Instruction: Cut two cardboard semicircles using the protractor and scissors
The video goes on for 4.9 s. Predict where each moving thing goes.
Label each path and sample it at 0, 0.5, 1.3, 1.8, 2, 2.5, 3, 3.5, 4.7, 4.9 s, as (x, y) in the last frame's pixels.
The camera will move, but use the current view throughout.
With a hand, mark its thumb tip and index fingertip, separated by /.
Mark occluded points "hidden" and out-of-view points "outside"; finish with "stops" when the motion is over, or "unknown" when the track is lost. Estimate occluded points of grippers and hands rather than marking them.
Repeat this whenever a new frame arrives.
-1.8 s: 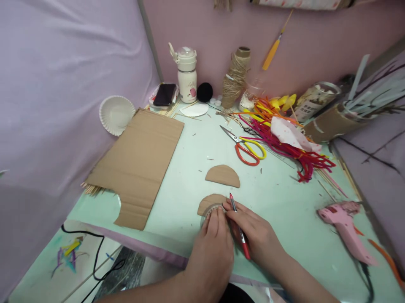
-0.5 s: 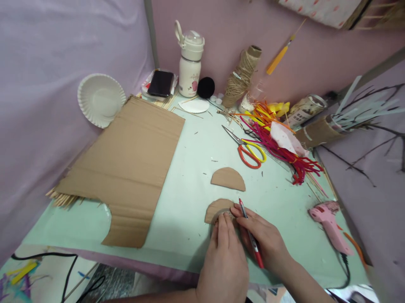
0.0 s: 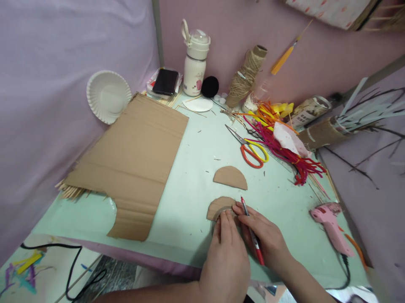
right hand: (244, 228)/(236, 216) (244, 227)/(237, 217) (246, 227)/(237, 218) (247, 232)/(238, 225) (248, 232)/(238, 224) (247, 232)/(236, 223) (246, 231)/(236, 222) stops

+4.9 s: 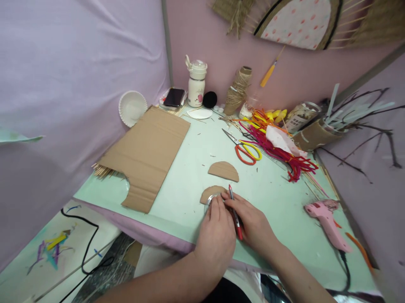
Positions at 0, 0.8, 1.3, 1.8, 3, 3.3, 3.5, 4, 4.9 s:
red pen: (235, 213) (237, 212) (236, 213) (236, 213) (227, 170) (203, 174) (205, 175) (204, 178) (204, 179)
right hand: (234, 213)/(222, 201) (235, 212)/(223, 202) (234, 212)/(222, 202) (234, 213)/(223, 202) (218, 178)/(217, 185) (199, 178)/(204, 184) (202, 180)/(205, 182) (201, 182)/(204, 185) (203, 185)/(205, 187)

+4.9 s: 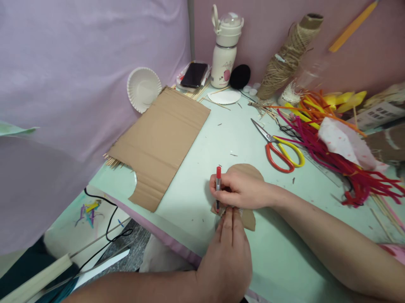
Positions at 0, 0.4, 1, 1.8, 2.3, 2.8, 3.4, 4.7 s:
red pen: (218, 188) (218, 189) (225, 186) (245, 181) (250, 180) (249, 180) (291, 218) (288, 257)
clear plastic protractor: (230, 212) (230, 212) (233, 209) (231, 211) (232, 210) (231, 209) (232, 210) (246, 222)
left hand: (245, 241)/(239, 219) (245, 242)/(238, 218) (245, 240)/(239, 217) (243, 237)/(238, 215) (244, 238)/(239, 215) (243, 239)/(239, 215) (244, 247)/(241, 217) (242, 251)/(255, 234)
right hand: (216, 196)/(219, 199) (215, 198)/(220, 200) (221, 194)/(225, 197) (238, 188)/(243, 193) (241, 184)/(248, 192) (242, 185)/(247, 191) (278, 211)/(262, 201) (273, 248)/(270, 233)

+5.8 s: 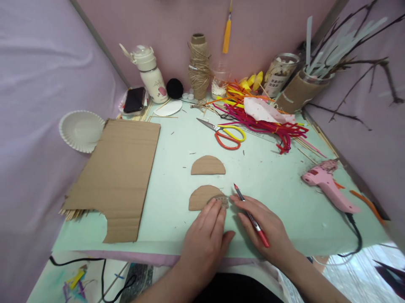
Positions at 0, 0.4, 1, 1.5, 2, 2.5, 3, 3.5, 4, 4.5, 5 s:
red pen: (251, 216) (254, 226) (240, 210) (236, 203) (235, 214) (229, 216) (227, 214) stops
clear plastic protractor: (219, 203) (218, 203) (216, 196) (216, 195) (213, 196) stops
left hand: (228, 228)/(228, 207) (209, 227)/(216, 205) (213, 223)/(202, 199) (202, 201)/(202, 175) (202, 203)/(203, 178) (203, 204)/(203, 181) (203, 205)/(206, 192) (203, 205)/(206, 194) stops
right hand: (241, 215)/(234, 204) (240, 226)/(234, 213) (228, 218)/(225, 201) (227, 209)/(221, 198) (226, 220)/(219, 207) (223, 218)/(214, 207) (222, 217)/(214, 203) (221, 215)/(213, 200) (222, 219)/(215, 203) stops

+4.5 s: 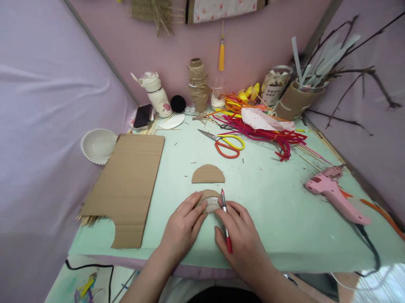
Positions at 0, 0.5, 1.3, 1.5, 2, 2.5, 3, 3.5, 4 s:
red pen: (226, 221) (226, 220) (225, 219) (225, 220) (226, 219) (225, 219) (225, 219) (234, 225) (233, 228)
left hand: (203, 214)/(207, 202) (203, 213)/(207, 203) (203, 213)/(207, 203) (203, 213)/(207, 203) (204, 213)/(207, 203) (203, 213)/(208, 203) (205, 220)/(211, 206) (206, 224)/(215, 212) (206, 225)/(215, 211)
right hand: (222, 226)/(213, 211) (223, 225)/(213, 211) (222, 224)/(212, 209) (223, 224)/(213, 208) (223, 223)/(213, 208) (222, 224)/(212, 208) (223, 224)/(212, 208) (225, 231)/(220, 216) (223, 233)/(220, 218)

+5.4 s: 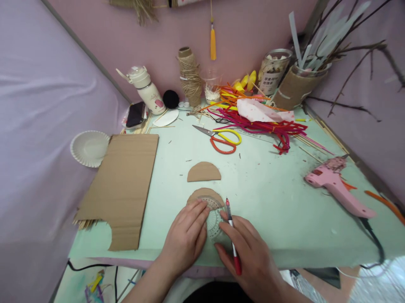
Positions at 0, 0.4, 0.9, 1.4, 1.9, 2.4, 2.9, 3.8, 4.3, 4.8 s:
red pen: (233, 236) (234, 241) (255, 241) (245, 230) (244, 231) (245, 231) (246, 235) (244, 232) stops
right hand: (224, 239)/(219, 226) (226, 243)/(218, 232) (242, 240)/(233, 228) (229, 230)/(224, 219) stops

